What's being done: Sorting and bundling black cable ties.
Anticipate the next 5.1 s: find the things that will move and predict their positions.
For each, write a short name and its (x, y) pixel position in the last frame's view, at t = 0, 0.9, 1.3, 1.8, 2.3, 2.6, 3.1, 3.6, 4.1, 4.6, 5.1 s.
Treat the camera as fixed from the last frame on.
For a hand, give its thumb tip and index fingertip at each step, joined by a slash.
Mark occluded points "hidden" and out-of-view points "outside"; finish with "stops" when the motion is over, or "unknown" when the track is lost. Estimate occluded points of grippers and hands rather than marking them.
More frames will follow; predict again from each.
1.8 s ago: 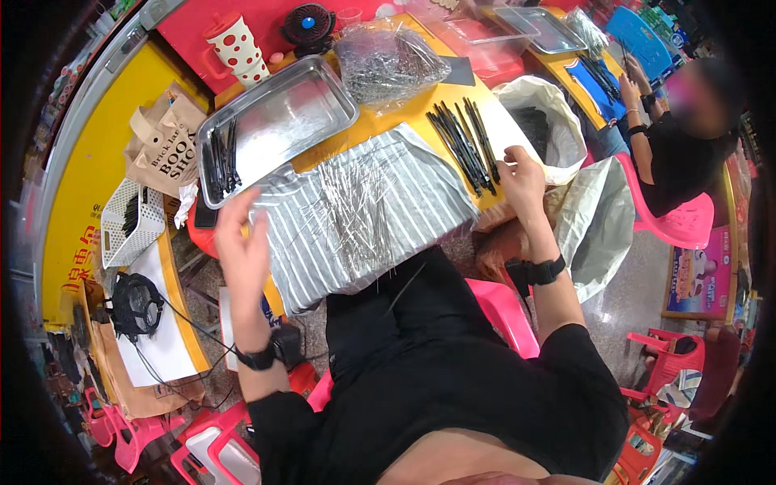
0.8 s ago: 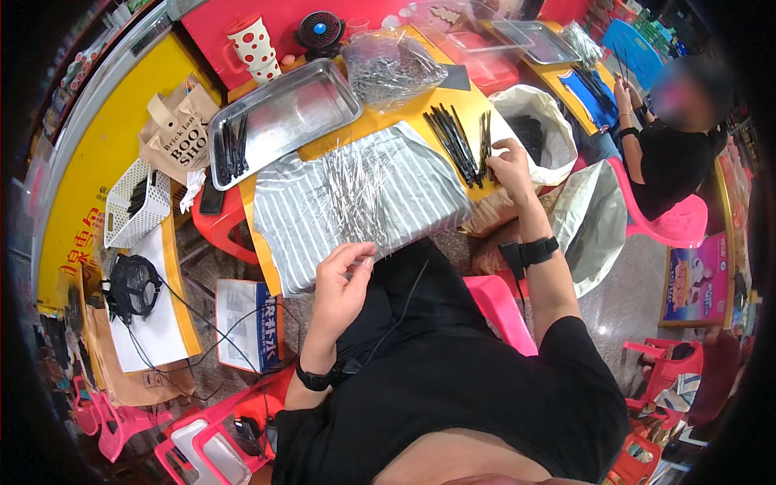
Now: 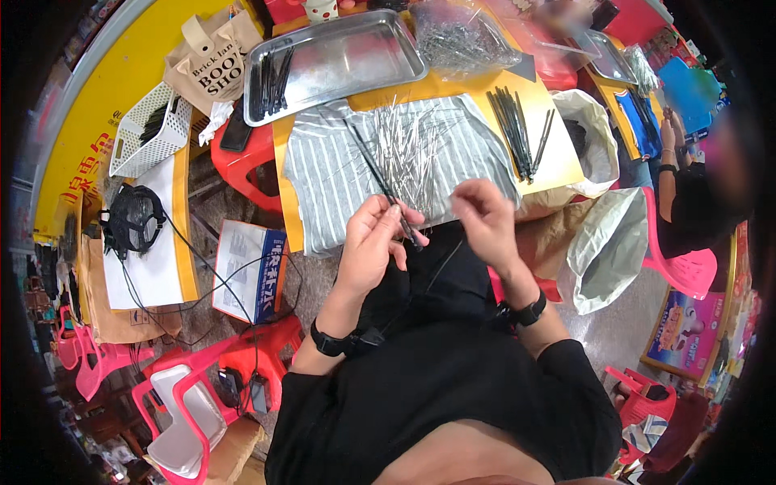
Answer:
pair of black cable ties: (383, 183) (390, 176) (437, 189) (433, 186) (422, 186) (423, 184) (426, 187) (434, 190) (440, 205) (428, 199) (441, 189)
thin silver wire: hidden (463, 223) (463, 215) (463, 205) (463, 194) (451, 208) (447, 203) (444, 208) hidden hidden hidden
left hand: (397, 208)/(407, 211) (405, 228)/(411, 210) (438, 242)/(448, 237) (429, 246)/(439, 238) (421, 244)/(425, 220) (421, 243)/(424, 212) (421, 245)/(426, 215) (421, 248)/(427, 219) (420, 252)/(433, 230) (418, 249)/(429, 224) (422, 247)/(427, 218)
right hand: (454, 204)/(455, 197) (463, 236)/(469, 226) (453, 248)/(457, 237) (448, 207)/(443, 204) (476, 180)/(469, 173) (463, 188)/(456, 181) (453, 197)/(445, 190) (448, 199)/(441, 195) (446, 200)/(440, 201) (448, 200)/(442, 197) (467, 183)/(461, 177)

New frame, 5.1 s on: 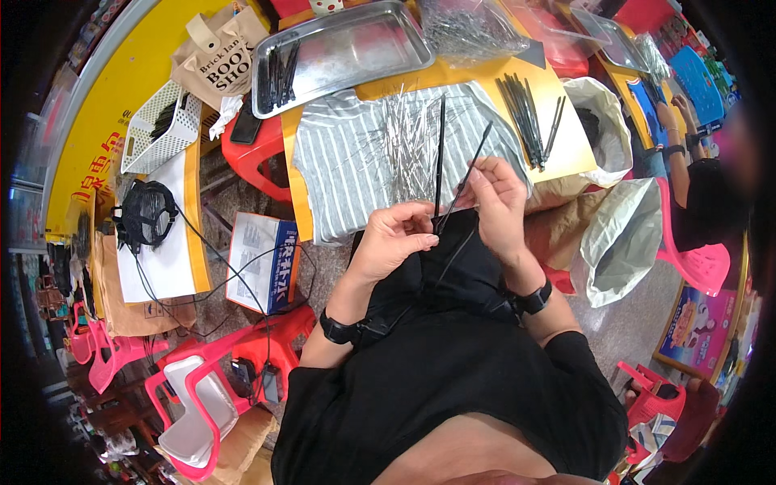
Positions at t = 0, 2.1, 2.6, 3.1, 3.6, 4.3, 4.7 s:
pair of black cable ties: (450, 177) (458, 203) (448, 198) (444, 191) (453, 200) (275, 70) (284, 67)
left hand: (431, 235)/(435, 206) (432, 246)/(434, 235) (432, 224)/(439, 221) (430, 219)/(436, 217) (437, 225)/(444, 218) (266, 82)/(261, 75) (356, 147)/(357, 127)
right hand: (476, 170)/(470, 164) (494, 160)/(483, 172) (497, 164)/(483, 173) (454, 203)/(452, 194) (450, 197)/(458, 173) (513, 177)/(514, 171) (556, 136)/(565, 131)

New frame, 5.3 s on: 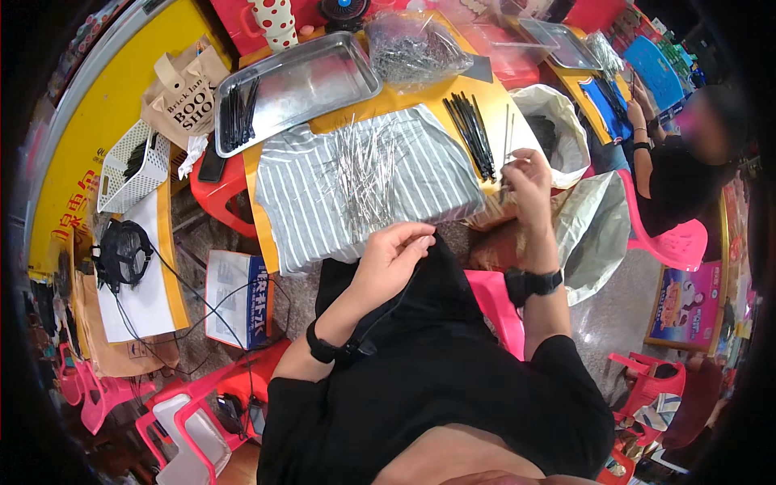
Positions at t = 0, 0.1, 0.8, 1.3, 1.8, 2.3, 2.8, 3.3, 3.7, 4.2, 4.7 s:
pair of black cable ties: (506, 153) (470, 199) (323, 204) (346, 213) (349, 209) (361, 212) (375, 207) (386, 218) (379, 216) (375, 212) (389, 219)
thin silver wire: hidden hidden hidden (396, 241) (410, 241) (415, 192) (435, 215) (404, 235) (400, 233) hidden hidden
left hand: (423, 238)/(431, 228) (435, 233)/(442, 223) (350, 246)/(356, 227) (362, 251)/(367, 232) (365, 251)/(371, 233) (375, 254)/(383, 236) (384, 253)/(390, 234) (387, 260)/(394, 235) (386, 258)/(393, 234) (385, 256)/(392, 230) (380, 259)/(387, 233)
right hand: (502, 170)/(508, 157) (474, 192)/(481, 178) (411, 227)/(406, 222) (402, 240)/(408, 234) (412, 252)/(415, 234) (414, 192)/(407, 179) (428, 213)/(425, 205) (406, 227)/(401, 220) (405, 225)/(399, 217) (404, 225)/(400, 218) (421, 196)/(412, 201)

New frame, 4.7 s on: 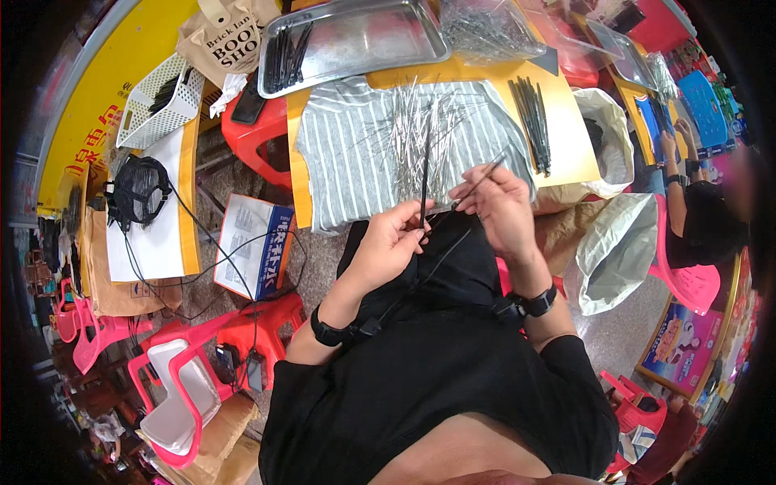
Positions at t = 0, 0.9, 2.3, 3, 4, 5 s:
pair of black cable ties: (443, 193) (453, 201) (391, 167) (297, 39) (286, 54) hidden
pair of black cable ties: hidden hidden hidden hidden (484, 179) (404, 171)
left hand: (422, 232)/(433, 205) (435, 230)/(445, 224) (393, 187)/(397, 158) (306, 67)/(301, 44) (482, 209)/(492, 220) (411, 228)/(410, 216)
right hand: (477, 174)/(467, 178) (494, 164)/(479, 176) (462, 198)/(472, 163) (558, 155)/(561, 149) (491, 207)/(499, 183) (460, 205)/(463, 195)

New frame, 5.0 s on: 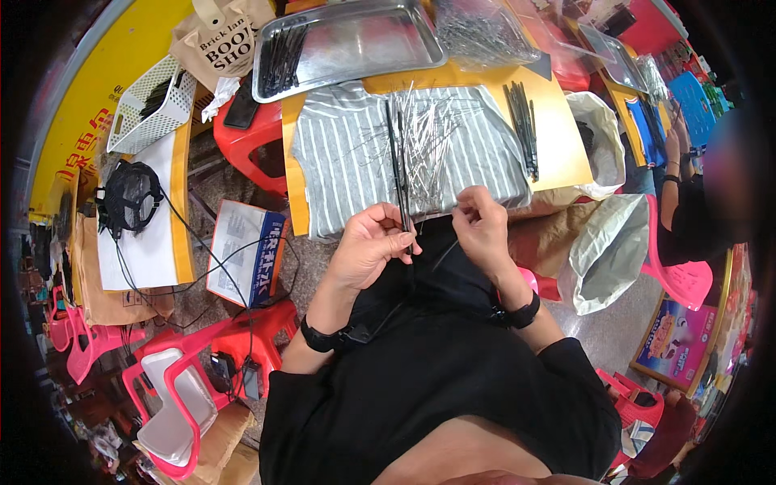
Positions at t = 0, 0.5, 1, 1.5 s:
pair of black cable ties: (401, 177) (422, 216) (418, 200) (464, 224)
thin silver wire: hidden hidden (457, 228) (442, 232)
left hand: (409, 234)/(408, 222) (414, 262)/(413, 254) (432, 248)/(432, 240) (438, 264)/(443, 255)
right hand: (456, 210)/(459, 200) (450, 213)/(451, 207) (465, 245)/(465, 236) (444, 271)/(449, 255)

